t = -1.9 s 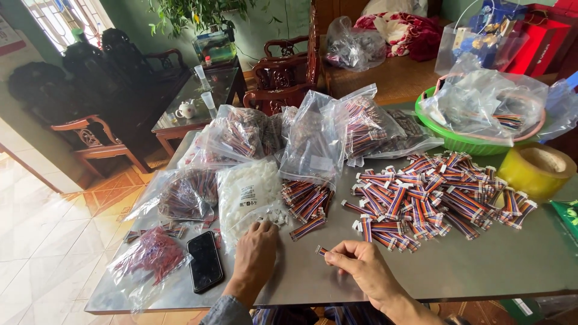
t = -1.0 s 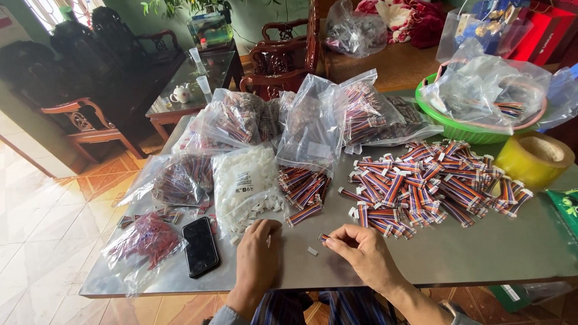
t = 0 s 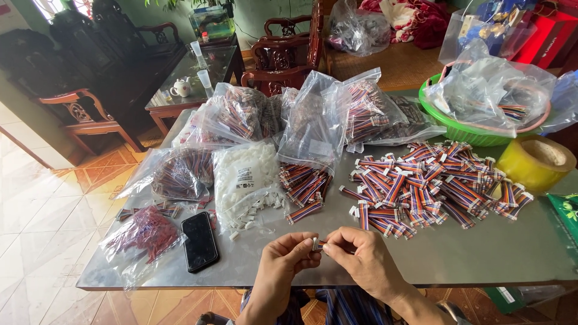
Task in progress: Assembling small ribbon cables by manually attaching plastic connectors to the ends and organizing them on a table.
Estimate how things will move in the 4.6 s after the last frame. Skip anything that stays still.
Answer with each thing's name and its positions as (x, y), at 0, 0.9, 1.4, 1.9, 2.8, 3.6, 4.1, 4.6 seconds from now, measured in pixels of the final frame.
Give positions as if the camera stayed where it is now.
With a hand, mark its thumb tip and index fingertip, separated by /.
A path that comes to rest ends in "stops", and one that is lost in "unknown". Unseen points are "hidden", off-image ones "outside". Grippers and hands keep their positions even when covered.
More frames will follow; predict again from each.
striped ribbon cable: (333, 246) (334, 249) (336, 248) (331, 252) (317, 253) stops
left hand: (312, 241)/(317, 238) (312, 248)/(317, 243) (313, 248)/(317, 242) (312, 251)/(317, 245) (308, 242)/(312, 253) stops
right hand: (326, 246)/(329, 255) (324, 250)/(326, 258) (322, 253)/(324, 259) (320, 256)/(324, 267) (315, 254)/(316, 255) (315, 250)/(315, 260) (313, 253)/(313, 263) (316, 253)/(320, 269)

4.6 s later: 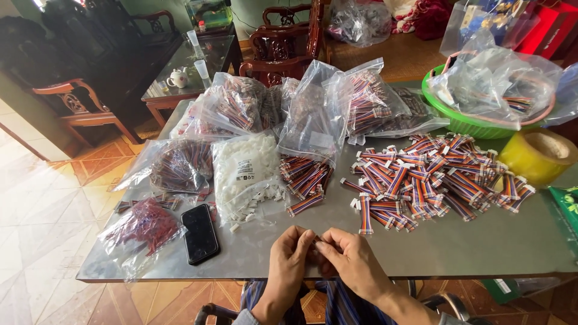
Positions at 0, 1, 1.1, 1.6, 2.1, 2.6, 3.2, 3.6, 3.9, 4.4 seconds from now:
striped ribbon cable: (317, 247) (319, 241) (319, 241) (320, 239) (362, 208) stops
striped ribbon cable: (305, 204) (305, 204) (305, 204) (305, 204) (310, 200) (317, 208) (326, 238) (321, 258) (327, 259) (329, 262)
white plastic connector: hidden (318, 233) (317, 231) (319, 231) (345, 205) stops
left hand: (311, 231)/(312, 245) (315, 232)/(317, 245) (313, 231)/(314, 246) (318, 232)/(318, 246) (289, 213)/(294, 212) (314, 230)/(306, 210) (325, 259)/(317, 230) (316, 235)/(316, 239) (319, 238)/(318, 242) (320, 241)/(316, 246)
right hand: (316, 244)/(320, 259) (322, 240)/(321, 246) (321, 238)/(325, 249) (320, 240)/(324, 252) (359, 214)/(359, 200) (322, 226)/(321, 218) (320, 235)/(323, 234) (312, 245)/(311, 250) (316, 247)/(322, 256) (318, 251)/(327, 260)

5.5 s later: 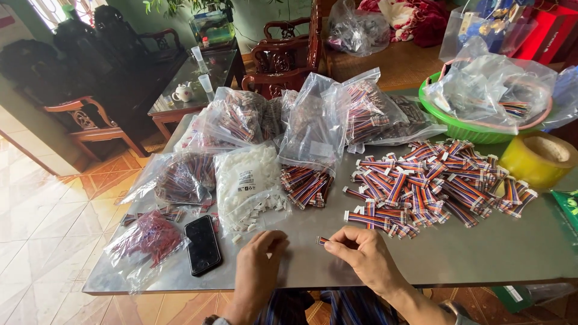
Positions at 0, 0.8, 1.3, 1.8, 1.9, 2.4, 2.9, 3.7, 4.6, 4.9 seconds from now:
striped ribbon cable: (332, 245) (331, 246) (333, 250) (336, 251) (335, 251) (335, 250) (331, 248) (320, 256) (354, 225) (360, 221)
white plastic connector: hidden (312, 243) (317, 247) (316, 248) (316, 249) (317, 248) (316, 245) (319, 246) (337, 220) (347, 218)
left hand: (286, 243)/(285, 239) (309, 240)/(314, 236) (314, 244)/(318, 239) (313, 248)/(317, 242) (314, 249)/(318, 242) (316, 251)/(319, 243) (311, 241)/(318, 237) (315, 245)/(319, 256) (315, 233)/(313, 221) (293, 203)/(297, 207)
right hand: (327, 244)/(330, 255) (324, 248)/(322, 254) (324, 248)/(326, 262) (324, 251)/(326, 257) (325, 250)/(332, 263) (322, 253)/(326, 260) (322, 251)/(324, 257) (319, 251)/(320, 260) (340, 228)/(339, 224) (348, 230)/(353, 213)

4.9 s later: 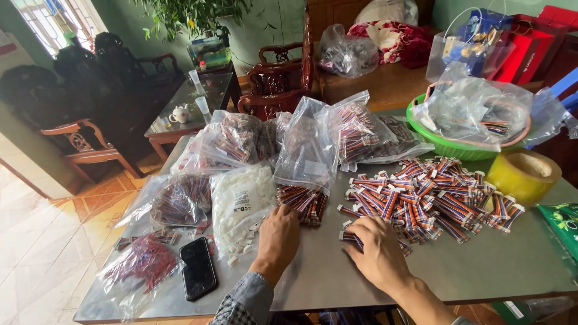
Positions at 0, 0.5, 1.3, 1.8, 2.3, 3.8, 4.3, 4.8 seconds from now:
striped ribbon cable: hidden (315, 234) (314, 285) (312, 283) (323, 260) (324, 267) stops
white plastic connector: (341, 236) (345, 223) stops
white plastic connector: (232, 260) (232, 260) (232, 260) (232, 260) hidden (306, 263) stops
left hand: (288, 222)/(292, 226) (318, 257)/(307, 238) (312, 266)/(311, 266) (309, 268)/(307, 271) (240, 261)/(228, 254) (303, 262)/(308, 254) (305, 264)/(312, 257) (304, 264)/(311, 259)
right hand: (343, 248)/(347, 231) (316, 251)/(313, 249) (305, 276)/(306, 281) (307, 277)/(317, 291) (319, 263)/(317, 268) (317, 268)/(318, 276) (318, 269)/(320, 276) (315, 268)/(314, 276)

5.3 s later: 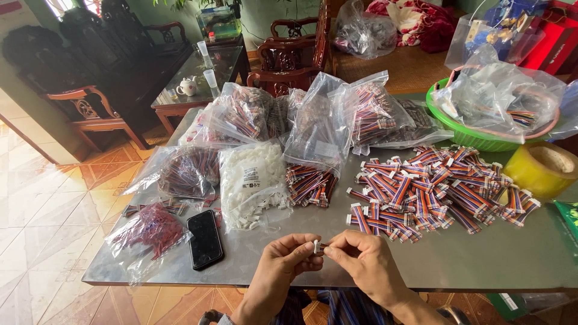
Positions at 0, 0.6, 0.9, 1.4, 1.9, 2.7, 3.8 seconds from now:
striped ribbon cable: (332, 247) (333, 252) (334, 255) (337, 252) (337, 252) (321, 253) (321, 256)
left hand: (313, 245)/(320, 241) (315, 245)/(321, 241) (317, 249)/(322, 244) (314, 250)/(321, 244) (315, 250)/(322, 243) (312, 242)/(315, 252) (317, 244)/(316, 258)
right hand: (327, 249)/(328, 257) (326, 252)/(331, 264) (326, 255)/(331, 264) (326, 255)/(328, 263) (325, 256)/(327, 262) (317, 252)/(316, 256) (319, 254)/(319, 265)

